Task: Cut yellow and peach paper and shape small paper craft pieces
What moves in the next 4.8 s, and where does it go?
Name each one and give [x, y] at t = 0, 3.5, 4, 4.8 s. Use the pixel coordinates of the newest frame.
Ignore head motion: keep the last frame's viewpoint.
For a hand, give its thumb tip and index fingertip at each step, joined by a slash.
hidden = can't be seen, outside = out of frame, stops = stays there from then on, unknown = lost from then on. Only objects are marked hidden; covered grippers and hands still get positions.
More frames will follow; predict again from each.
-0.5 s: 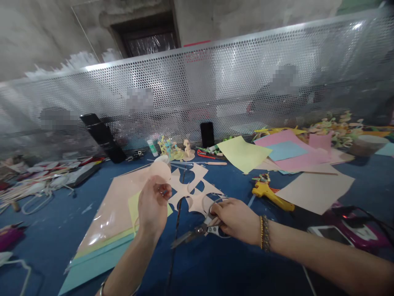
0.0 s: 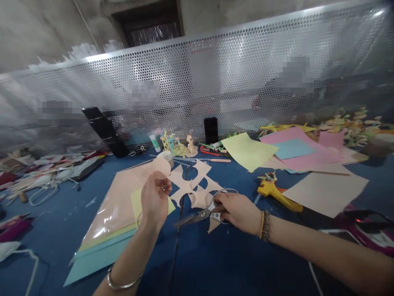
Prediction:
metal scissors: [205, 214] [223, 192] stops
peach paper circle: [160, 169] [167, 175] [177, 190] [192, 186]
left hand: [161, 172]/[160, 178] [171, 183]/[167, 187] [181, 184]/[181, 188] [190, 187]/[192, 193]

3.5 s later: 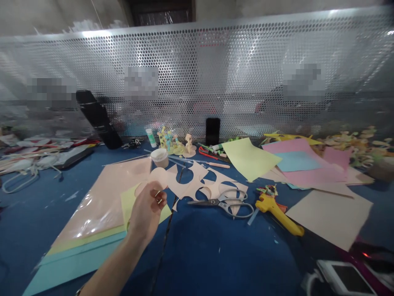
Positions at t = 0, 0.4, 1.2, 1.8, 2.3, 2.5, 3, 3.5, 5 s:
peach paper circle: [159, 179] [168, 197] [185, 193] [205, 214] [218, 229] [221, 231] stops
uncut yellow paper sheet: [250, 159] [250, 159] [250, 159] [250, 159] [250, 159] [250, 159] [250, 159] hidden [178, 144]
pink craft pen: [218, 165] [218, 165] [213, 165] [217, 176] [229, 169] [224, 169] [230, 174] stops
left hand: [162, 188]/[157, 193] [173, 191]/[173, 195] [183, 195]/[185, 201] [203, 216]/[204, 221] [214, 234]/[219, 220] [217, 235]/[221, 218] [174, 179]/[176, 176] unknown

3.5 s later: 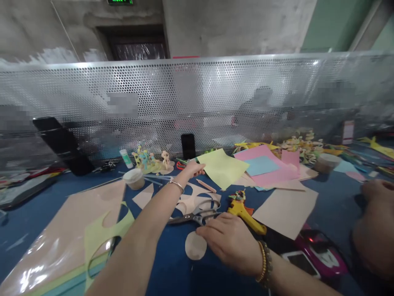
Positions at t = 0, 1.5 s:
right hand: [206, 236]/[196, 233] [211, 219]/[202, 215]

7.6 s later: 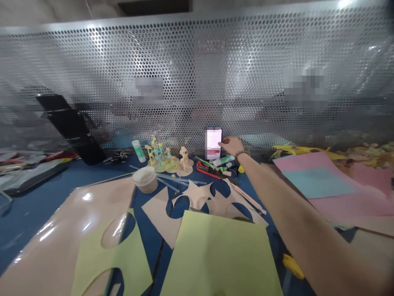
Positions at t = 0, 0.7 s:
left hand: [207, 253]/[215, 279] [214, 248]/[218, 278]

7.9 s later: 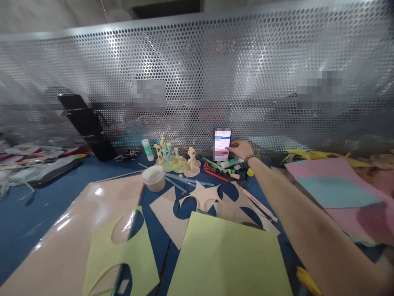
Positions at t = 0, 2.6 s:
left hand: [225, 263]/[229, 243] outside

